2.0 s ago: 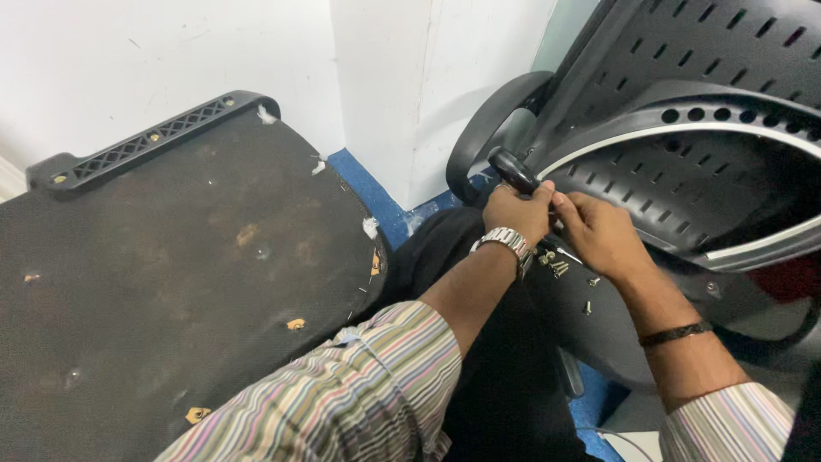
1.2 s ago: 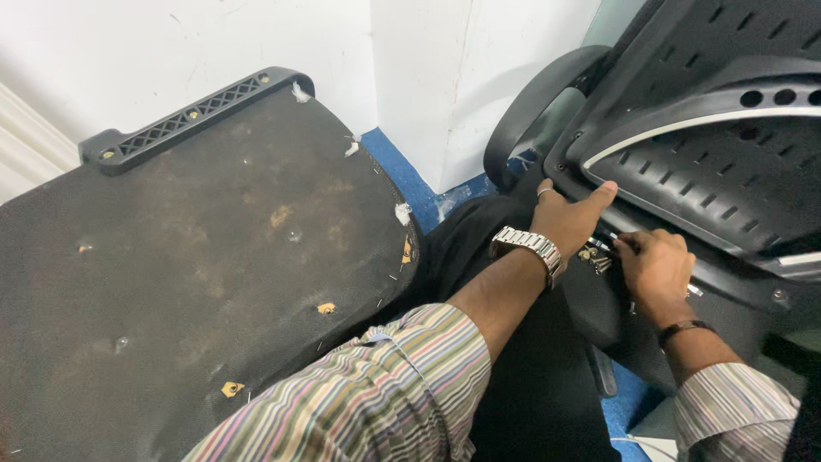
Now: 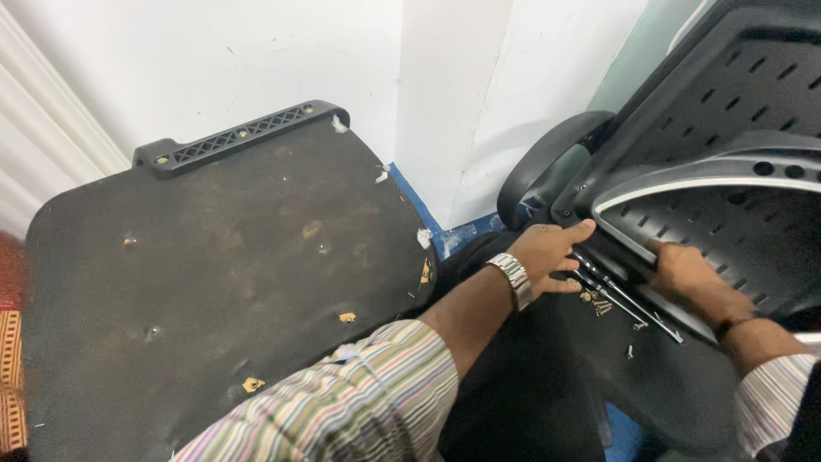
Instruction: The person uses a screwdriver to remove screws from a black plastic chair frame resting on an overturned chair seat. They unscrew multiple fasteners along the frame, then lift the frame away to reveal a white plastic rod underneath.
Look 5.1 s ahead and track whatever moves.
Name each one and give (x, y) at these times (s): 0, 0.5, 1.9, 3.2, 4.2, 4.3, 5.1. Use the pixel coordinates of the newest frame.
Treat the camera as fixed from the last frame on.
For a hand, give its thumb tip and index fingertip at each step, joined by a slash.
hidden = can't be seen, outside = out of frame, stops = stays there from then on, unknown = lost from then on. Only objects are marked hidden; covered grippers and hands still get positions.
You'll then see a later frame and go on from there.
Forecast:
black-handled screwdriver: (593, 271) (593, 271) hidden (573, 261) (325, 175) (282, 198) outside
black plastic armrest frame: (725, 231) (626, 137) (403, 239) (266, 256) (304, 248) (295, 254) (308, 272)
left hand: (596, 220)/(570, 235) (387, 156)/(388, 178) (369, 332)/(345, 300) (537, 306)/(522, 258) (113, 347)/(95, 374) (125, 359)/(130, 373) (106, 401)/(179, 393)
right hand: (644, 279)/(643, 249) (569, 222)/(562, 197) (510, 243)/(526, 245) (569, 273)/(581, 254) (375, 130)/(397, 72) (333, 149)/(359, 82) (132, 313)/(118, 218)

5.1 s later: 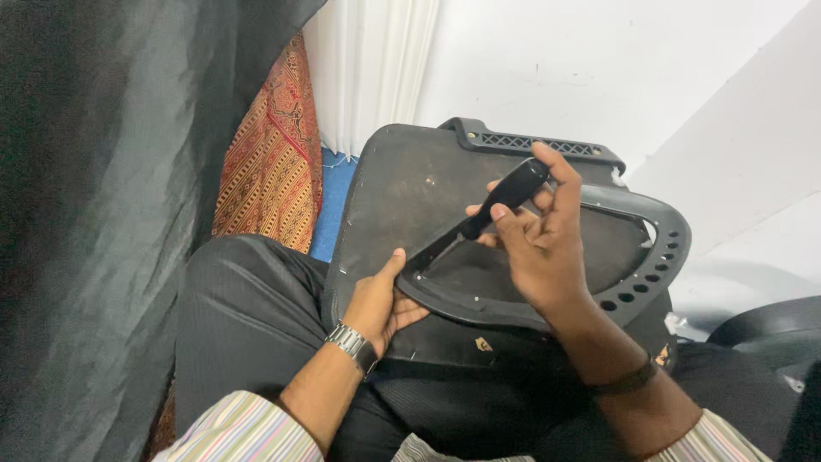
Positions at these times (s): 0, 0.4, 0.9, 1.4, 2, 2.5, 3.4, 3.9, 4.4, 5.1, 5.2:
black-handled screwdriver: (488, 214) (455, 228) (418, 224) (409, 222) (401, 228) (404, 226) (415, 216) (433, 216) (421, 219) (429, 211) (428, 219)
black plastic armrest frame: (552, 254) (553, 249) (548, 243) stops
right hand: (501, 208)/(539, 148) (458, 229)/(482, 167) (404, 211)/(413, 171) (394, 204)/(397, 171) (395, 214)/(391, 178) (403, 215)/(401, 175) (415, 193)/(415, 163) (448, 192)/(435, 160) (415, 198)/(413, 165) (441, 186)/(429, 154) (427, 203)/(426, 166)

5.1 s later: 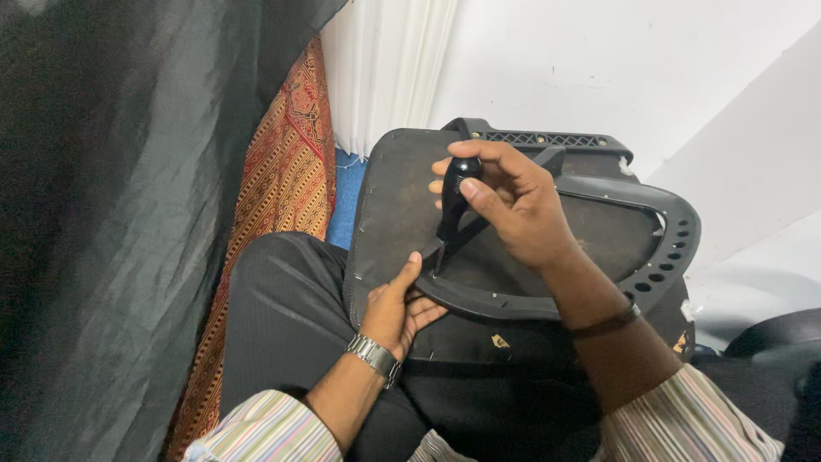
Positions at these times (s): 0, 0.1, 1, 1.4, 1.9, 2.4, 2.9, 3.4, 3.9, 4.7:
black-handled screwdriver: (452, 212) (451, 220) (457, 211) (455, 219) (436, 214) (462, 208) (552, 153) (717, 256) (722, 272) (752, 255)
left hand: (414, 256)/(433, 274) (413, 255)/(432, 274) (407, 258)/(429, 271) (411, 257)/(425, 272) (414, 258)/(428, 272) (413, 256)/(433, 268) (418, 250)/(438, 270) (394, 241)/(353, 254) (401, 233)/(354, 242) (428, 256)/(401, 277)
right hand: (465, 187)/(453, 154) (450, 204)/(450, 166) (462, 182)/(455, 149) (472, 174)/(460, 193) (441, 157)/(417, 198) (472, 160)/(467, 143) (601, 113)/(534, 119) (717, 217)/(701, 253) (711, 222)/(691, 281) (749, 170)/(720, 192)

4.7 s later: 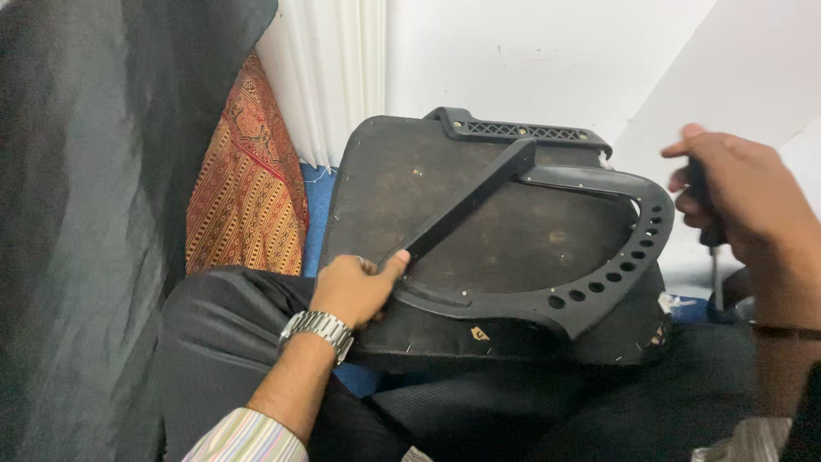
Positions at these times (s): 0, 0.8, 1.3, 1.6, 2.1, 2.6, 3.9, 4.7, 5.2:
black-handled screwdriver: (709, 221) (420, 199) (407, 196) (390, 202) (380, 213) (384, 215) (388, 197) (380, 210) (381, 211)
left hand: (397, 264)/(375, 288) (377, 262)/(400, 264) (374, 261)/(398, 264) (370, 261)/(396, 267) (369, 265)/(389, 273) (371, 264)/(385, 277) (379, 262)/(406, 272) (378, 264)/(371, 282) (379, 262)/(368, 280)
right hand: (696, 138)/(673, 162) (429, 153)/(423, 131) (397, 160)/(399, 131) (379, 186)/(373, 149) (386, 190)/(369, 164) (377, 175)/(372, 159) (379, 171)/(378, 137) (387, 177)/(373, 156) (357, 174)/(361, 161)

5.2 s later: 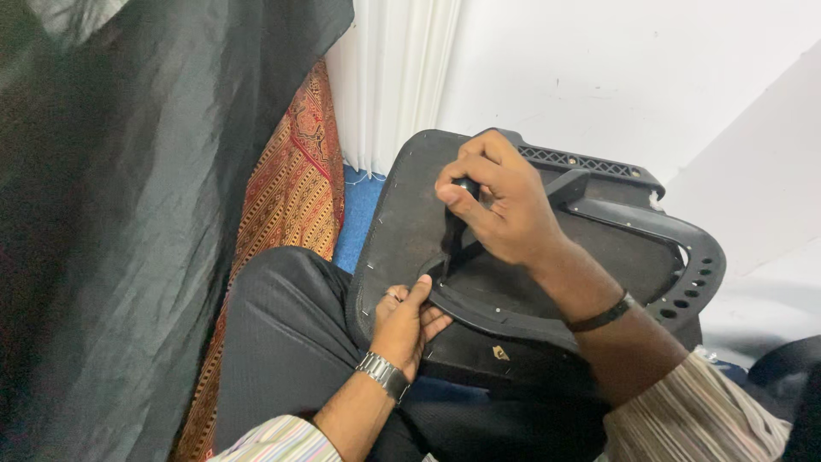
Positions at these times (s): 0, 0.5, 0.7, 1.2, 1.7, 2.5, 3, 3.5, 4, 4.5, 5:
black-handled screwdriver: (453, 228) (457, 232) (466, 231) (466, 242) (466, 237) (452, 229) (446, 226) (455, 227) (466, 225) (477, 218) (490, 235)
right hand: (439, 191)/(440, 180) (453, 195)/(475, 195) (478, 209)/(476, 200) (458, 229)/(474, 206) (465, 255)/(463, 226) (463, 202)/(450, 195) (456, 201)/(441, 185) (461, 203)/(456, 172) (468, 214)/(466, 171) (493, 196)/(484, 150) (470, 246)/(469, 241)

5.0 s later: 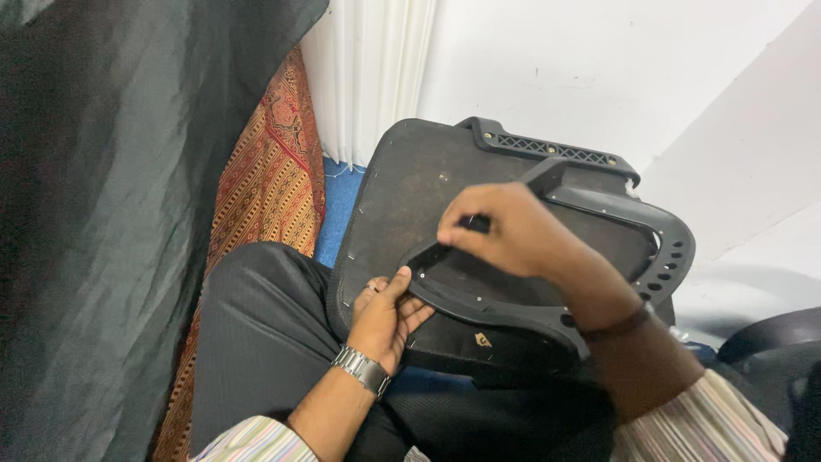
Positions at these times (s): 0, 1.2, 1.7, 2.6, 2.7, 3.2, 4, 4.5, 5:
black-handled screwdriver: (472, 225) (441, 264) (471, 275) (527, 297) (525, 297) (542, 223) (495, 218) (483, 223) (478, 222)
black plastic armrest frame: (554, 257) (559, 254) (554, 255) (549, 253) (550, 253) (542, 261) stops
left hand: (404, 270)/(391, 283) (406, 267)/(395, 282) (405, 269)/(393, 283) (410, 259)/(428, 261) (435, 271)/(460, 282) stops
right hand: (452, 235)/(451, 230) (426, 272)/(433, 272) (475, 244)/(477, 242) (493, 323)/(506, 297) (490, 322)/(505, 296) (525, 199)/(530, 162) (494, 198)/(506, 168) (479, 223)/(486, 176) (482, 226)/(477, 186)

